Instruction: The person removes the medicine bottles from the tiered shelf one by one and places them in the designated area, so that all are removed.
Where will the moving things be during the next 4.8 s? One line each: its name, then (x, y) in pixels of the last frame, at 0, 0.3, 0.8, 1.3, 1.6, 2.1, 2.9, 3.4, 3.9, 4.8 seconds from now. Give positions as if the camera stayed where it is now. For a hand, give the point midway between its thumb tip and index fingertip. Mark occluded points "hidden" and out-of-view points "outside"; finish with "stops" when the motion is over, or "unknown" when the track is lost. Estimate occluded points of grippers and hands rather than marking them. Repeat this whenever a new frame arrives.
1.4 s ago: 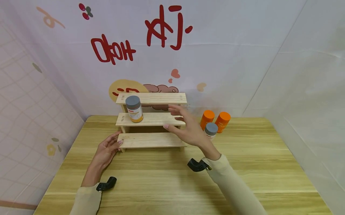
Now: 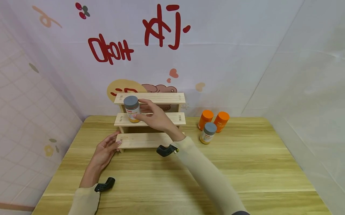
white medicine bottle with gray cap: (133, 109) (133, 109) (133, 110) (134, 111) (137, 111) (144, 114) (169, 120) (190, 117) (209, 115) (230, 121)
right hand: (135, 107) (131, 105) (128, 105) (130, 106) (133, 107) (140, 109) (167, 115) (190, 113) (210, 110) (233, 116)

